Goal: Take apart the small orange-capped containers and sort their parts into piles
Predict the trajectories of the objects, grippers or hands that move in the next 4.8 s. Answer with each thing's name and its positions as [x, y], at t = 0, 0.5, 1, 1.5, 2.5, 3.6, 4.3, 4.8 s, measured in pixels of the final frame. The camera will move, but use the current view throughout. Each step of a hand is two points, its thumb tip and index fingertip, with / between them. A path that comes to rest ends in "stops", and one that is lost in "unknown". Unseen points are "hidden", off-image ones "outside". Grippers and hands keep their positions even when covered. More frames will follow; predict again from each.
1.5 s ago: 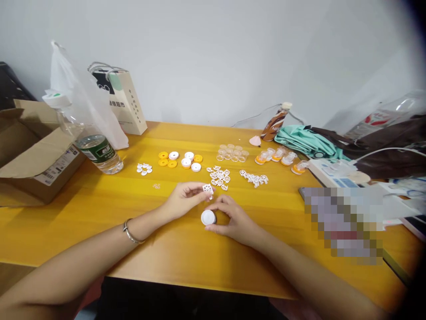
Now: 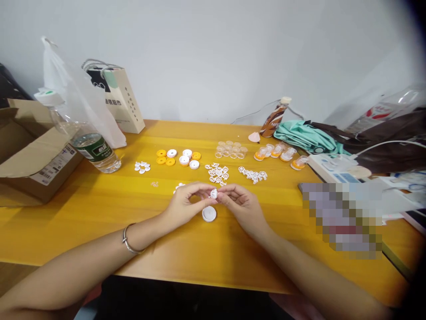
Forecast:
white perforated plastic piece: [214, 194] [215, 198] [214, 194] [214, 183] [227, 171] hidden hidden hidden
white perforated plastic piece: hidden hidden hidden [206, 179] [206, 182] [213, 190] [211, 192] [212, 195]
left hand: [215, 201]/[216, 192] [211, 204]/[220, 195] [209, 199]/[219, 190] [208, 184]/[210, 175] [208, 188]/[208, 181] [211, 196]/[211, 187] [212, 199]/[214, 189] [209, 198]/[212, 194]
right hand: [218, 195]/[218, 193] [217, 196]/[214, 197] [214, 191]/[209, 194] [217, 180]/[214, 178] [233, 172]/[231, 173] [216, 193]/[210, 187] [214, 195]/[213, 190] [212, 193]/[209, 193]

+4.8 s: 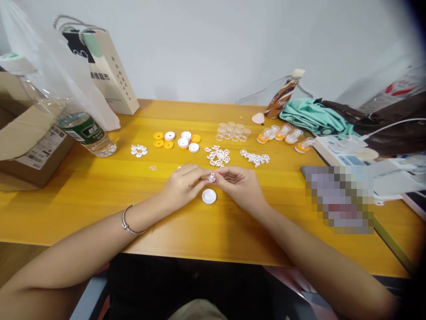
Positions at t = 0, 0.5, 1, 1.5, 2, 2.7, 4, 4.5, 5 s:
small white plastic insert: hidden hidden hidden hidden [206, 163] [205, 166] [202, 164] [257, 141] [276, 159]
left hand: [210, 181]/[212, 177] [208, 179]/[213, 173] [208, 178]/[213, 173] [211, 177]/[212, 166] [208, 168]/[209, 162] [211, 170]/[211, 168] [208, 168]/[204, 165] [205, 168]/[208, 164] [203, 167]/[207, 165]
right hand: [213, 176]/[210, 176] [213, 174]/[211, 176] [214, 173]/[211, 173] [216, 168]/[213, 170] [214, 176]/[210, 173] [217, 171]/[216, 175] [206, 176]/[205, 169] [259, 143]/[254, 144] [275, 157]/[277, 159]

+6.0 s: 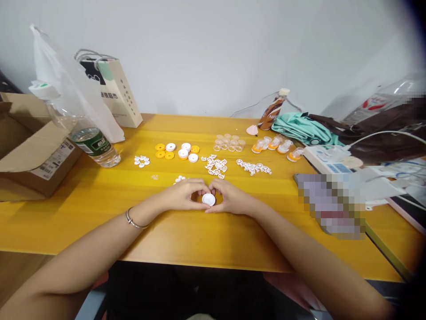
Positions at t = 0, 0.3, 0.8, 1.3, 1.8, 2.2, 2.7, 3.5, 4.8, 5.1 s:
white round lid: [208, 199] [207, 195] [171, 149] [169, 154] [170, 154] [171, 154] [186, 153] [193, 155] stops
left hand: [209, 208]/[209, 199] [207, 202]/[208, 194] [174, 153]/[170, 142] [171, 154]/[167, 148] [183, 162]/[188, 158] [172, 158]/[171, 157] [191, 159]/[193, 159] [210, 199]/[210, 198] [182, 178]/[179, 182] [191, 183]/[190, 182]
right hand: [206, 213]/[212, 197] [207, 209]/[210, 197] [209, 211]/[210, 196] [211, 212]/[210, 195] [212, 209]/[211, 196] [212, 208]/[211, 196] [211, 207]/[210, 195] stops

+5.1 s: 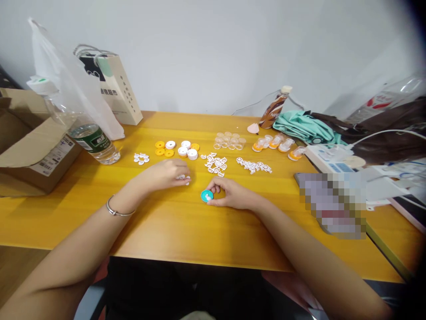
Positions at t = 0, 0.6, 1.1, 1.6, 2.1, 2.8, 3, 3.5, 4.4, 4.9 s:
left hand: [190, 181]/[189, 180] [208, 197]/[208, 199] [207, 198]/[207, 198] [212, 200]/[209, 198] [182, 172]/[175, 173] [207, 195]/[205, 194] [206, 194]/[204, 194] [207, 197]/[201, 198] [207, 194]/[204, 194] [168, 170]/[166, 171]

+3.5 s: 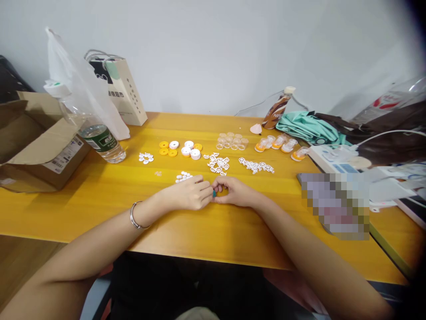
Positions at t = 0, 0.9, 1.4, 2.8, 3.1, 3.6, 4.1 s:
teal round base: [214, 194] [213, 195] [210, 194] [211, 193] [211, 188] [175, 151] [173, 151]
left hand: [209, 195]/[204, 196] [210, 192]/[206, 192] [171, 168]/[170, 170] [213, 203]/[209, 192] [211, 196]/[210, 187] [178, 156]/[178, 154] [177, 154]/[177, 150]
right hand: [212, 200]/[214, 192] [213, 199]/[215, 193] [214, 200]/[211, 193] [212, 201]/[212, 192] [212, 195]/[211, 188] [217, 178]/[214, 172] [248, 157]/[245, 157]

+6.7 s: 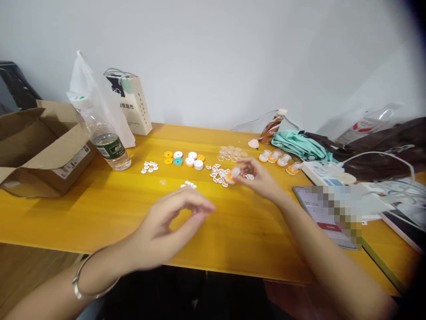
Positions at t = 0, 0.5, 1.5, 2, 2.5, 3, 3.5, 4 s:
clear container with orange cap: [233, 175] [218, 206] [216, 205] [214, 209] [214, 206] stops
left hand: [186, 218]/[193, 206] [218, 211]/[225, 205] [215, 207]/[218, 202] [215, 209]/[225, 206] [217, 224]/[226, 194] [215, 216]/[224, 193] [215, 210]/[222, 203] [218, 218]/[219, 199]
right hand: [234, 176]/[238, 164] [219, 213]/[217, 196] [213, 213]/[210, 206] [209, 218]/[210, 205] stops

